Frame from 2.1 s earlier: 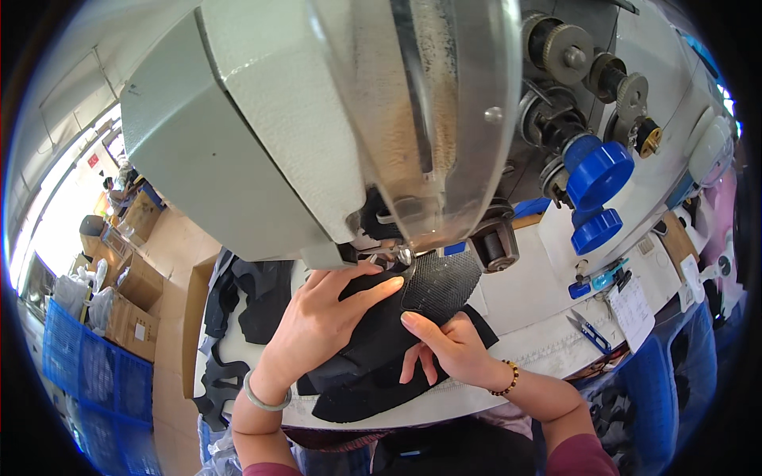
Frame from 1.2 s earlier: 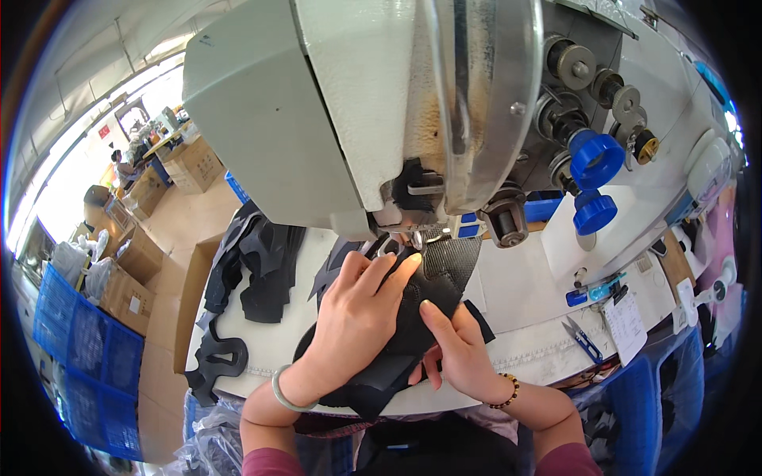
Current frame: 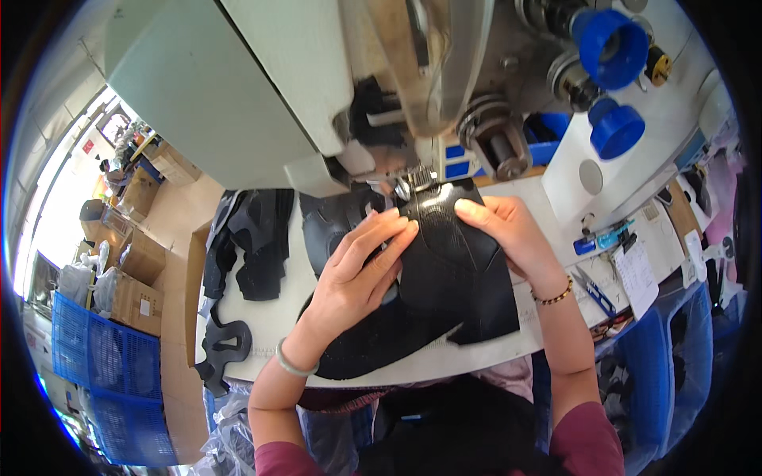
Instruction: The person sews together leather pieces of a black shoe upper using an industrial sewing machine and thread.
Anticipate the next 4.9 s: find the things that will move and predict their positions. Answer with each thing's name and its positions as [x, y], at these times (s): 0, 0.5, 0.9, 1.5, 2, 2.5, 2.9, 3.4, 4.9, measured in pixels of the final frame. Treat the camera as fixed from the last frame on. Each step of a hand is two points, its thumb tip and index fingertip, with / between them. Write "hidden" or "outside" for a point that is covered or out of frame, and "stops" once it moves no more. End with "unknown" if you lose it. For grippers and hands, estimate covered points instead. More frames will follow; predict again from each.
black shoe upper with mesh panel: [423, 256] [430, 259] [436, 249] [439, 248] [440, 250] [436, 250] [420, 253] [424, 225] [435, 213]
left hand: [389, 262]/[412, 229] [399, 273]/[419, 262] [396, 274]/[415, 266] [388, 250]/[412, 233] [402, 260]/[406, 236] [396, 245]/[395, 226] [381, 257]/[375, 240] [412, 271]/[428, 253] [396, 249]/[417, 230]
right hand: [463, 207]/[456, 231] [491, 232]/[511, 256] [487, 240]/[511, 258] [476, 213]/[489, 225] [470, 219]/[477, 227] [467, 228]/[468, 241] [461, 229]/[465, 254] [447, 256]/[444, 261] [462, 193]/[460, 179]

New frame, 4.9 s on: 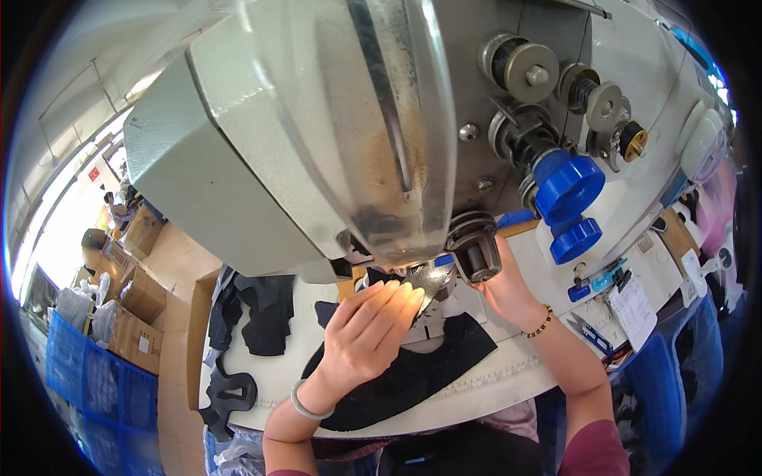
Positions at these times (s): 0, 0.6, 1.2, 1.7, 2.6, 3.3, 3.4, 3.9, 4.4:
black shoe upper with mesh panel: [431, 283] [426, 280] [444, 273] [458, 286] [470, 293] [202, 205] [205, 219] [252, 304] [252, 304]
black shoe upper with mesh panel: [411, 375] [411, 375] [411, 375] [411, 375] [411, 375] [411, 375] [411, 375] [365, 370] [382, 377]
left hand: [396, 314]/[415, 298] [413, 301]/[410, 284] [407, 303]/[413, 285] [396, 291]/[391, 277] [387, 280]/[383, 270] [188, 199]/[196, 213] [203, 229]/[208, 244] [347, 352]/[333, 332] [330, 348]/[356, 335]
right hand: [458, 258]/[455, 245] [472, 251]/[461, 251] [479, 287]/[462, 279] [463, 304]/[440, 304] [464, 301]/[453, 303] [420, 339]/[413, 348] [391, 373]/[385, 369] [380, 370]/[389, 387] [396, 328]/[420, 350]

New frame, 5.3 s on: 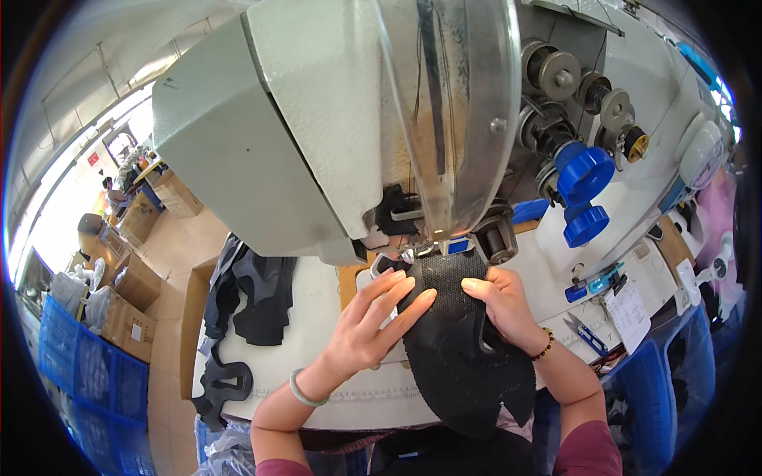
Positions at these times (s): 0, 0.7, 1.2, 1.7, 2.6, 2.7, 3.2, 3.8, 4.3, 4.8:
black shoe upper with mesh panel: [452, 333] [452, 331] [454, 329] [464, 332] [438, 324] [445, 321] [457, 316] [440, 308] [423, 301] [426, 305]
left hand: [404, 316]/[429, 295] [406, 313]/[431, 292] [418, 352]/[441, 341] [415, 333]/[433, 325] [379, 324]/[397, 305] [397, 332]/[412, 310] [425, 318]/[415, 288] [387, 301]/[395, 278] [391, 284]/[387, 263] [396, 283]/[391, 260]
right hand: [465, 283]/[449, 280] [489, 273]/[486, 263] [476, 302]/[458, 289] [478, 285]/[452, 274] [472, 269]/[453, 253] [473, 268]/[455, 251] [484, 275]/[464, 255] [472, 305]/[452, 287] [464, 299]/[455, 285] [464, 307]/[455, 291]

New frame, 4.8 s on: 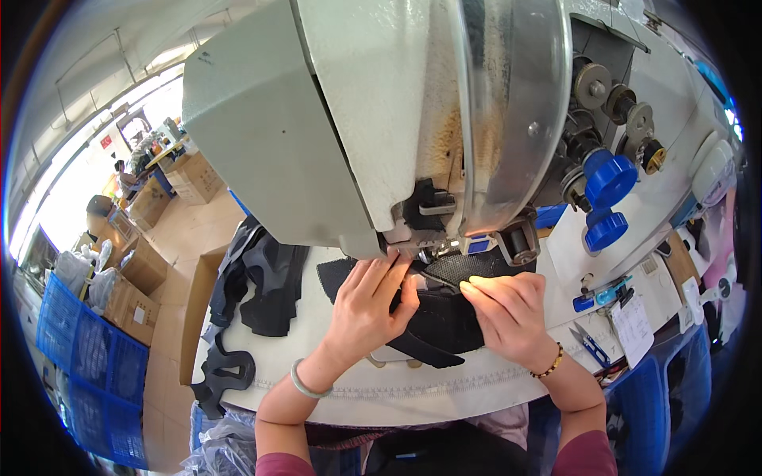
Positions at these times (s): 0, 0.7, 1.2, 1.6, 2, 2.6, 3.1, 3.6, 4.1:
black shoe upper with mesh panel: [441, 303] [440, 282] [442, 286] [447, 280] [447, 285] [449, 279] [458, 286] [464, 296] [458, 305]
left hand: [409, 280]/[406, 257] [407, 320]/[423, 286] [411, 306]/[425, 274] [414, 309]/[440, 292] [416, 305]/[440, 289] [418, 298]/[435, 279] [423, 296]/[438, 280] [421, 295]/[438, 279] [416, 297]/[433, 288]
right hand: [475, 309]/[468, 292] [476, 296]/[460, 268] [478, 283]/[459, 268] [484, 279]/[460, 265] [489, 278]/[460, 264] [485, 290]/[462, 269] [491, 303]/[496, 258] [471, 286]/[458, 269] [459, 301]/[447, 295]

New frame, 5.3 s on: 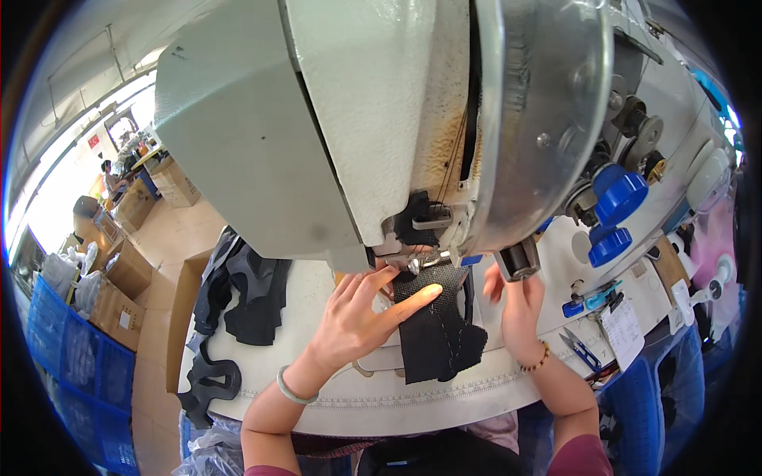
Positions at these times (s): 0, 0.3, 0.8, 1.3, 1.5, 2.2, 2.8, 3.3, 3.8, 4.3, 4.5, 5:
black shoe upper with mesh panel: [435, 319] [445, 315] [445, 348] [409, 319] [410, 326] [483, 384] [461, 288] [460, 287] [463, 287] [452, 292] stops
black leather cut-out overlay: [207, 372] [207, 372] [206, 374] [204, 374] [229, 353] [461, 373] [487, 327] [474, 328] [482, 329] [458, 330] [448, 331] [454, 312]
left hand: [392, 313]/[428, 293] [395, 311]/[437, 293] [196, 331]/[188, 331] [174, 346]/[183, 354] [230, 358]/[234, 360] [418, 355]/[412, 315] [409, 316]/[393, 307] [397, 311]/[380, 305] [400, 309]/[383, 301] [405, 315]/[370, 278] [405, 312]/[380, 275] [423, 299]/[415, 288]
right hand: [501, 262]/[483, 272] [478, 210]/[475, 214] [482, 309]/[502, 301] [473, 317]/[470, 302] [454, 325]/[455, 303] [467, 362]/[462, 346] [477, 336]/[481, 330] [470, 338]/[480, 330] [468, 348]/[493, 333] [469, 338]/[466, 334] [467, 340]/[463, 332] [475, 310]/[481, 305]

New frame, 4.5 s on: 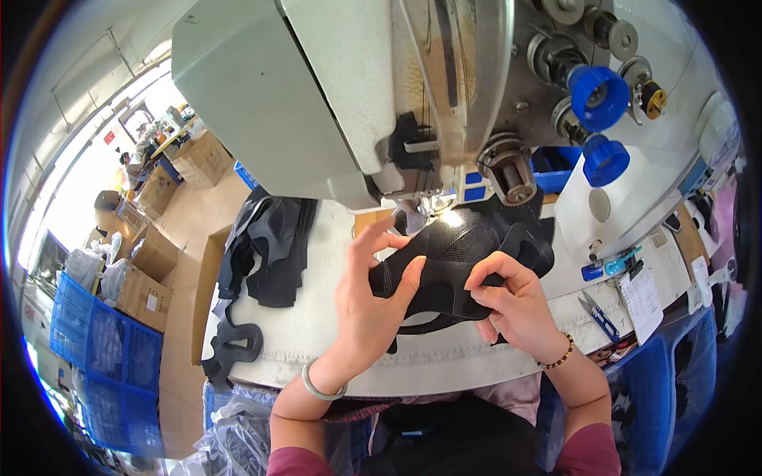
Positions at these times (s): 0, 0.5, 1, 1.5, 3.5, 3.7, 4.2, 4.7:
black shoe upper with mesh panel: [458, 244] [463, 240] [462, 240] [462, 243] [470, 261] [461, 284] [419, 275] [385, 261]
black leather cut-out overlay: [452, 276] [460, 261] [464, 260] [459, 262] [449, 303] [452, 332] [433, 330] [431, 332]
blue-handled thread snips: [599, 317] [599, 317] [599, 317] [599, 317] hidden hidden [593, 309] [460, 272]
left hand: [415, 263]/[388, 225] [432, 250]/[424, 238] [436, 253]/[431, 237] [431, 261]/[427, 243] [404, 288]/[441, 260] [403, 319]/[444, 296] [369, 316]/[379, 301] [387, 259]/[395, 264]
right hand: [477, 293]/[473, 285] [485, 262]/[491, 257] [486, 253]/[499, 242] [480, 258]/[500, 250] [607, 120]/[561, 107] [608, 114]/[559, 80] [595, 323]/[600, 311] [459, 292]/[468, 258]

